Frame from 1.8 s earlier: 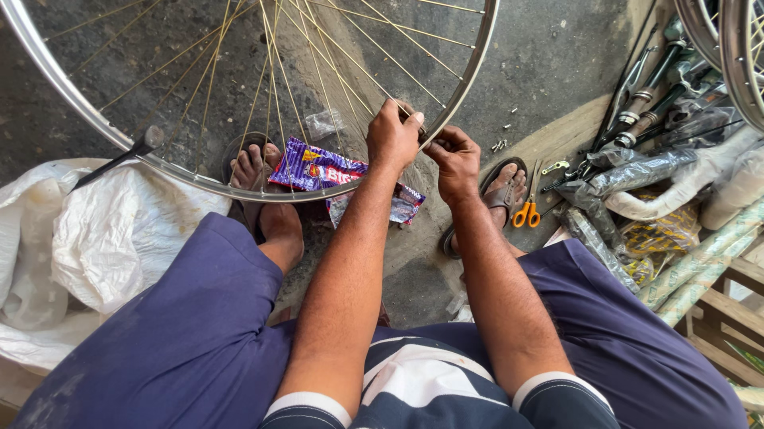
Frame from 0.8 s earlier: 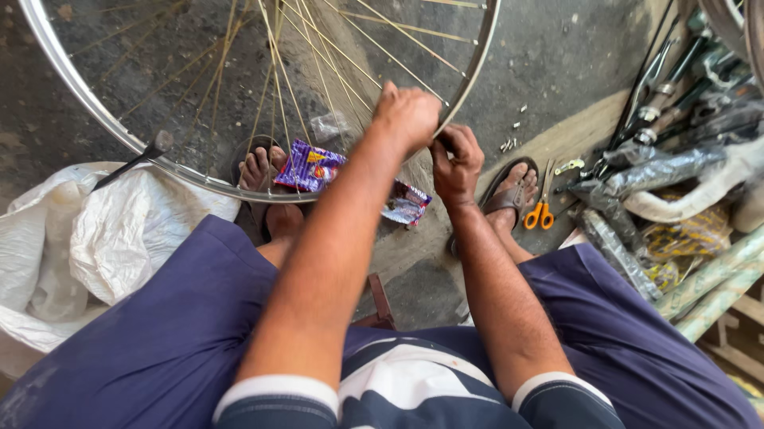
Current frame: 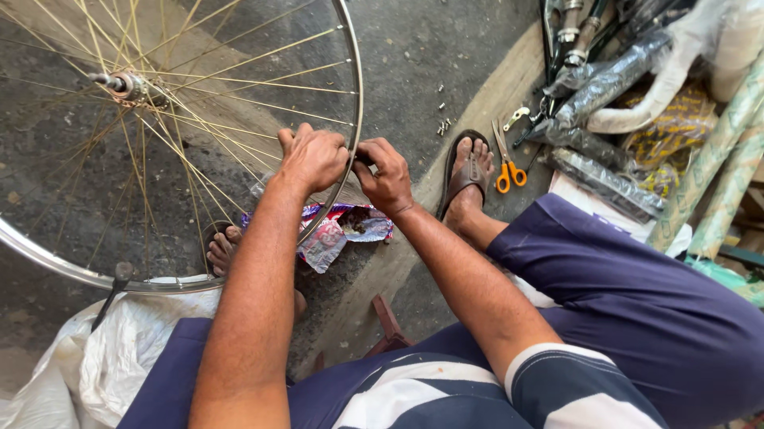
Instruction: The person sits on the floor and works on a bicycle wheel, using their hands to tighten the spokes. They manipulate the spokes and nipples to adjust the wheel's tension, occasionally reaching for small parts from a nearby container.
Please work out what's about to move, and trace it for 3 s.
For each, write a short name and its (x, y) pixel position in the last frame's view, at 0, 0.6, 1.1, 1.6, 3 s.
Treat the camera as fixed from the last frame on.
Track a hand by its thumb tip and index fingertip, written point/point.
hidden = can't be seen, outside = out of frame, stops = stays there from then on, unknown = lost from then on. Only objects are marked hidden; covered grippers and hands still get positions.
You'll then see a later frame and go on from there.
spoked bicycle wheel: (149, 101) (144, 100) (150, 109) (163, 133) (143, 108)

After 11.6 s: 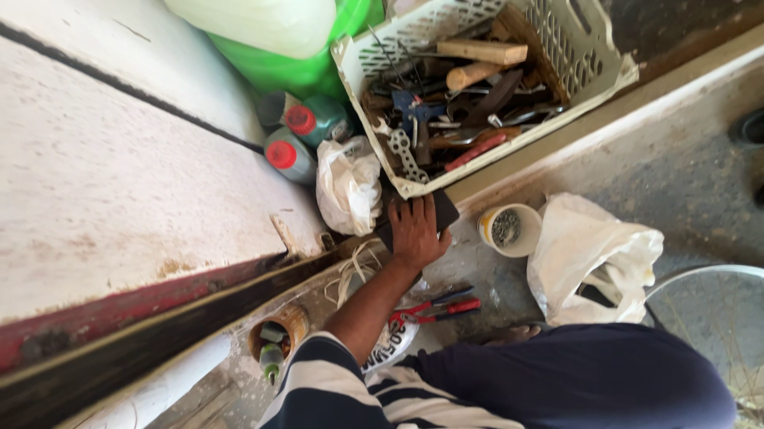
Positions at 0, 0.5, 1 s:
flat black rectangular box: (427, 216) (415, 228) (386, 220)
left hand: (446, 230)/(426, 191) (428, 251)/(412, 210) (370, 210)/(380, 183)

